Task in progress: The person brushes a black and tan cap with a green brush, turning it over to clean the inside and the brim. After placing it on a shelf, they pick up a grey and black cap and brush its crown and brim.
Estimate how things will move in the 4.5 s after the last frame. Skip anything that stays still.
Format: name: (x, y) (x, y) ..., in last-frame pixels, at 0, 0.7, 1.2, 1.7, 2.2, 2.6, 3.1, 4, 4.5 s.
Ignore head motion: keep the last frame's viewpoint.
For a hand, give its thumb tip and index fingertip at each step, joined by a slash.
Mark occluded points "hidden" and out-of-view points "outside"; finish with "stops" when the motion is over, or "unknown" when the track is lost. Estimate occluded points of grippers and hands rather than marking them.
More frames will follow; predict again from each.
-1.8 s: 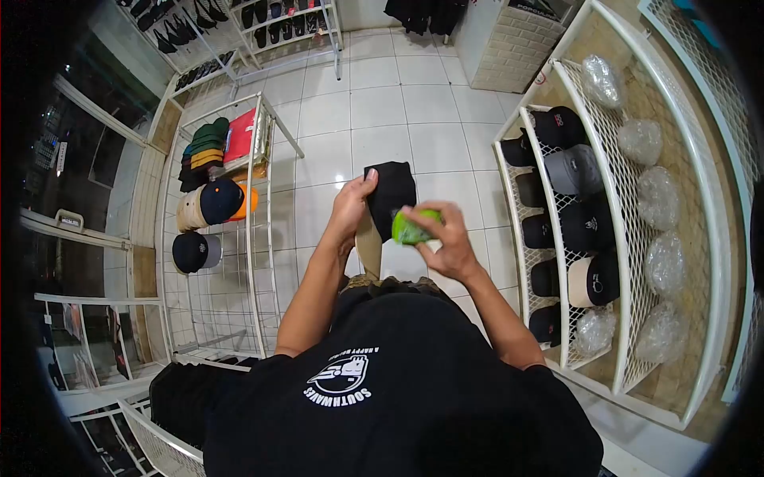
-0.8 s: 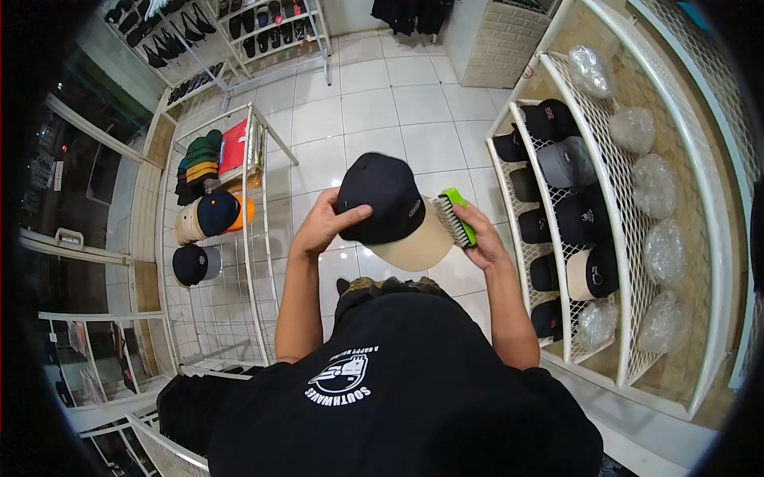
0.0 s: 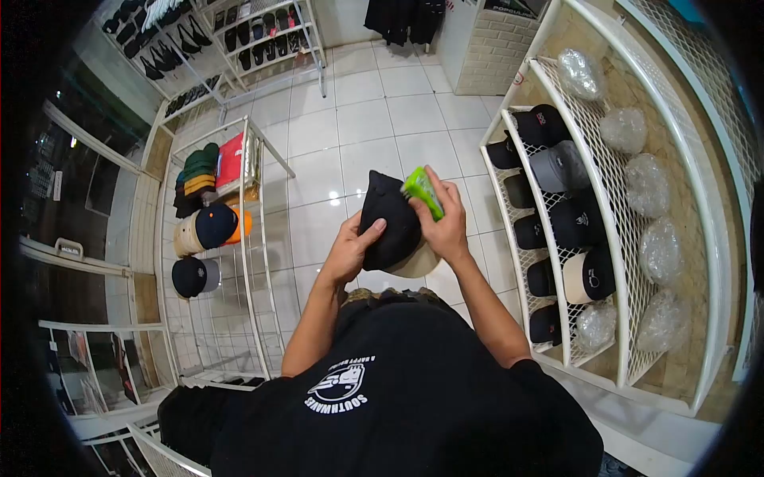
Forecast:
black and tan cap: (393, 227) (401, 240) (404, 250) (405, 250) (392, 217) (387, 219) (398, 235) (410, 234) (402, 227)
green brush: (423, 193) (409, 193) (411, 196) (427, 189) (444, 214) (421, 211) (417, 181) (438, 182) (449, 207)
left hand: (383, 218)/(390, 207) (389, 223)/(398, 214) (387, 237)/(396, 223) (392, 243)/(399, 224) (373, 224)/(377, 202) (402, 235)/(399, 217) (399, 241)/(400, 223) (402, 244)/(406, 224) (396, 243)/(397, 221)
right hand: (412, 202)/(428, 166) (398, 205)/(406, 166) (404, 205)/(408, 168) (418, 192)/(421, 164) (441, 203)/(436, 188) (410, 224)/(416, 186) (403, 197)/(409, 162) (429, 183)/(436, 158) (445, 198)/(446, 179)

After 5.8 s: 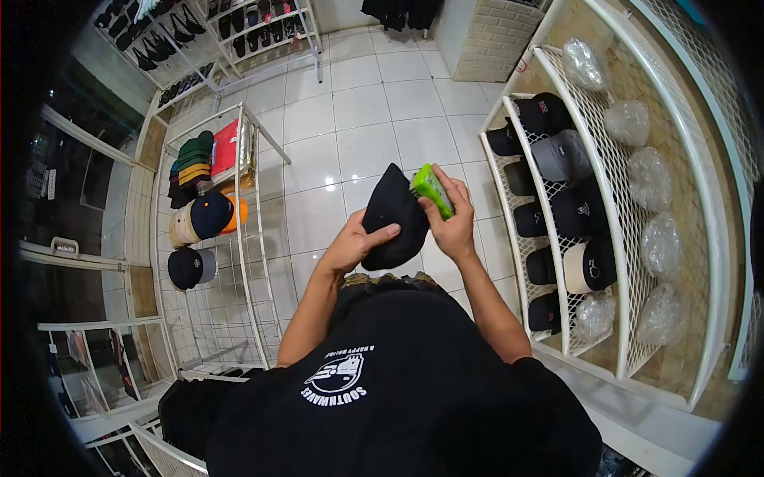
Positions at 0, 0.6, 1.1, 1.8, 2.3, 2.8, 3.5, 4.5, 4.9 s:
black and tan cap: (395, 218) (376, 190) (345, 176) (311, 191) (293, 212) (281, 213) (277, 211) (277, 216) (274, 204)
green brush: (432, 191) (393, 206) (405, 171) (379, 167) (294, 157) (264, 168) (292, 157) (273, 169) (268, 185)
left hand: (397, 224)/(400, 212) (356, 183)/(371, 187) (339, 218)/(351, 204) (278, 195)/(285, 168) (279, 196)/(288, 185) (268, 192)/(275, 178) (268, 195)/(272, 169) (262, 204)/(269, 178) (256, 203)/(259, 175)
right hand: (418, 199)/(433, 166) (391, 221)/(394, 183) (399, 144)/(402, 149) (352, 179)/(372, 147) (289, 162)/(312, 132) (264, 172)/(274, 143) (285, 158)/(306, 135) (268, 169)/(288, 147) (259, 189)/(277, 165)

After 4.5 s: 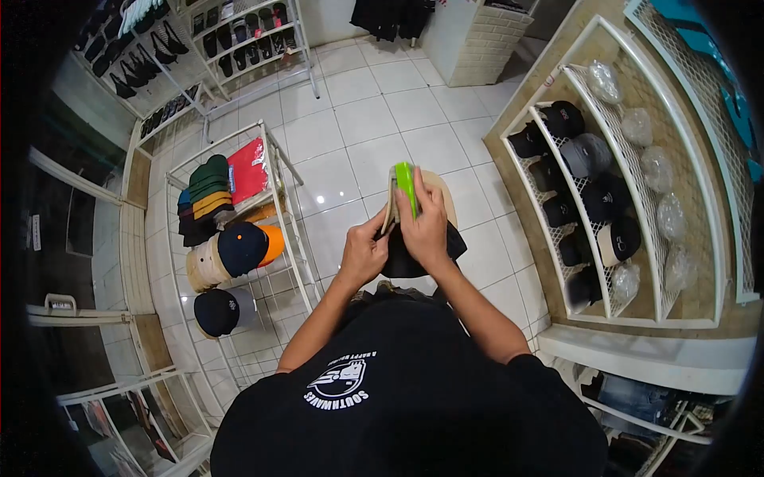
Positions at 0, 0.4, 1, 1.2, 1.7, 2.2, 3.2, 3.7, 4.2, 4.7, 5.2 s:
black and tan cap: (409, 238) (403, 226) (404, 238) (407, 233) (395, 233) (400, 225) (394, 231) (398, 229) (386, 210) (406, 199) (411, 230)
green brush: (405, 188) (397, 206) (405, 191) (392, 197) (407, 199) (419, 207) (413, 185) (427, 193) (513, 182) (472, 192) (450, 187)
left hand: (386, 227)/(392, 198) (375, 227)/(378, 196) (382, 210)/(386, 215) (379, 206)/(383, 212) (374, 209)/(376, 219) (375, 209)/(379, 220) (376, 215)/(379, 216) (371, 214)/(375, 216) (341, 204)/(348, 199) (364, 206)/(375, 199) (402, 213)/(381, 200)
right hand: (400, 189)/(419, 164) (390, 210)/(401, 184) (401, 210)/(401, 178) (387, 212)/(389, 181) (405, 216)/(408, 185) (414, 219)/(418, 193) (407, 199)/(417, 169) (420, 207)/(429, 179) (509, 177)/(520, 162) (443, 197)/(462, 178) (442, 205)/(438, 185)

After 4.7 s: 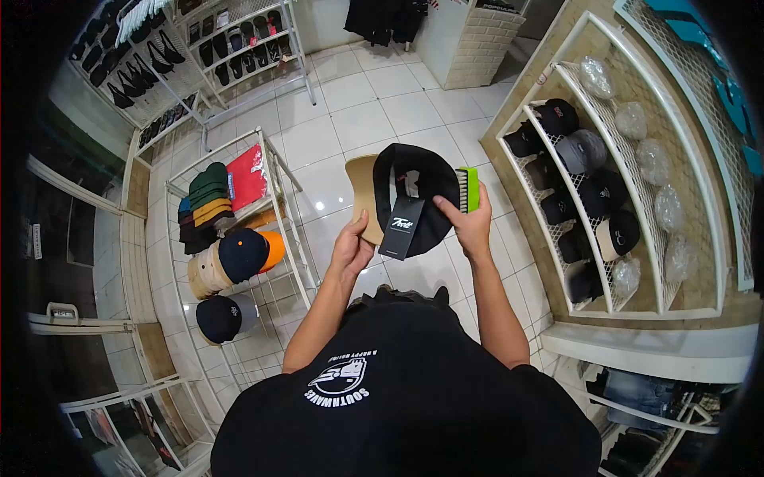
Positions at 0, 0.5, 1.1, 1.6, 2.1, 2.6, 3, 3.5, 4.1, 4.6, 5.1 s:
black and tan cap: (403, 199) (409, 229) (406, 243) (403, 243) (412, 246) (416, 236) (415, 233) (415, 229) (404, 211) (396, 246) (405, 236)
green brush: (468, 190) (447, 186) (420, 192) (417, 197) (416, 200) (425, 195) (426, 191) (433, 190) (431, 197) (413, 222) (404, 199)
left hand: (362, 208)/(373, 201) (400, 212)/(379, 201) (384, 222)/(376, 222) (382, 219)/(375, 224) (389, 223)/(385, 225) (386, 219)/(385, 214) (388, 221)/(387, 216) (388, 222)/(388, 210) (386, 218)/(375, 205) (381, 239)/(390, 223) (390, 251)/(398, 208)
right hand: (440, 195)/(458, 177) (439, 203)/(435, 185) (416, 201)/(434, 168) (403, 202)/(430, 180) (402, 206)/(434, 186) (413, 195)/(449, 180) (412, 191)/(449, 177) (419, 188)/(456, 175) (422, 195)/(445, 179) (413, 231)/(417, 200) (395, 208)/(414, 176)

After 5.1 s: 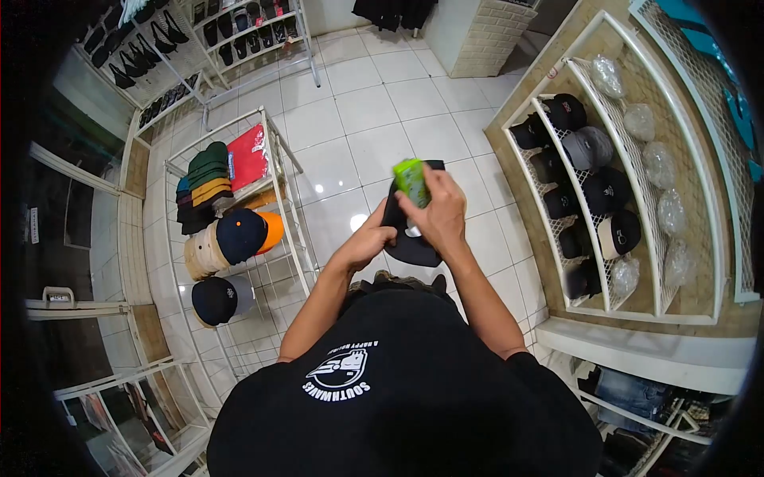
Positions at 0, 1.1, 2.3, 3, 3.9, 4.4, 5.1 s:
black and tan cap: (409, 221) (413, 226) (411, 211) (414, 221) (431, 214) (432, 209) (509, 213)
green brush: (411, 182) (430, 176) (470, 175) (470, 211) (456, 168) (406, 179) (591, 219)
left hand: (393, 235)/(403, 192) (391, 238)/(402, 192) (381, 221)/(386, 191) (386, 205)/(382, 175) (405, 202)/(404, 185) (394, 204)/(396, 185) (490, 187)/(489, 178)
right hand: (401, 191)/(422, 160) (414, 181)/(441, 162) (464, 170)/(478, 162) (473, 203)/(462, 194) (448, 165)/(474, 145) (399, 186)/(418, 156) (595, 219)/(602, 206)

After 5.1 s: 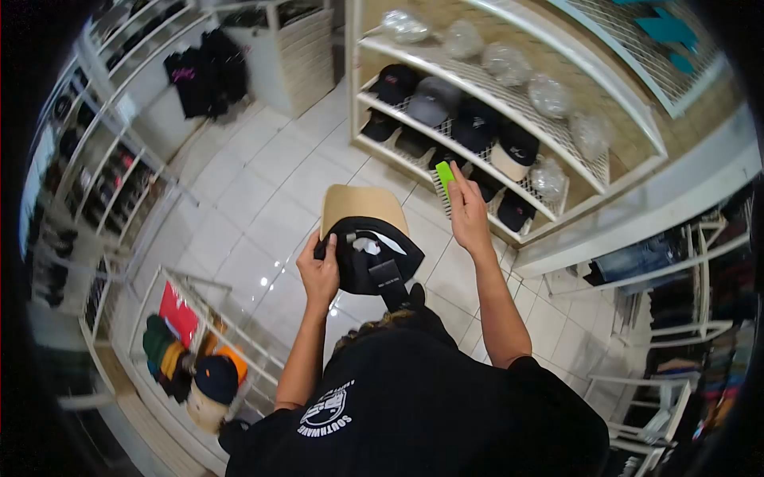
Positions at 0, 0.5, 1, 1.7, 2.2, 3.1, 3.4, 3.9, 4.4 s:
black and tan cap: (368, 238) (526, 135) (533, 142) (504, 166) (508, 167) (509, 213) (487, 204) (483, 205) (515, 195)
green brush: (445, 187) (604, 67) (611, 67) (611, 67) hidden hidden hidden hidden hidden
crumpled clear plastic stuffing: (547, 180) (547, 180) (547, 180) (547, 180) (547, 180) (550, 182) (549, 192) (493, 194) hidden
left hand: (333, 233)/(330, 223) (507, 108)/(501, 102) (521, 123)/(517, 118) (485, 147)/(479, 155) (486, 146)/(484, 152) (496, 223)/(490, 222) (475, 216)/(473, 217) (476, 226)/(475, 223) (480, 222)/(492, 207)
right hand: (452, 181)/(454, 161) (598, 73)/(608, 58) (566, 121)/(571, 103) (529, 176)/(521, 164) (504, 213)/(506, 201) (542, 188)/(555, 178) (543, 211)/(558, 199) (488, 218)/(494, 200) (512, 211)/(512, 209)

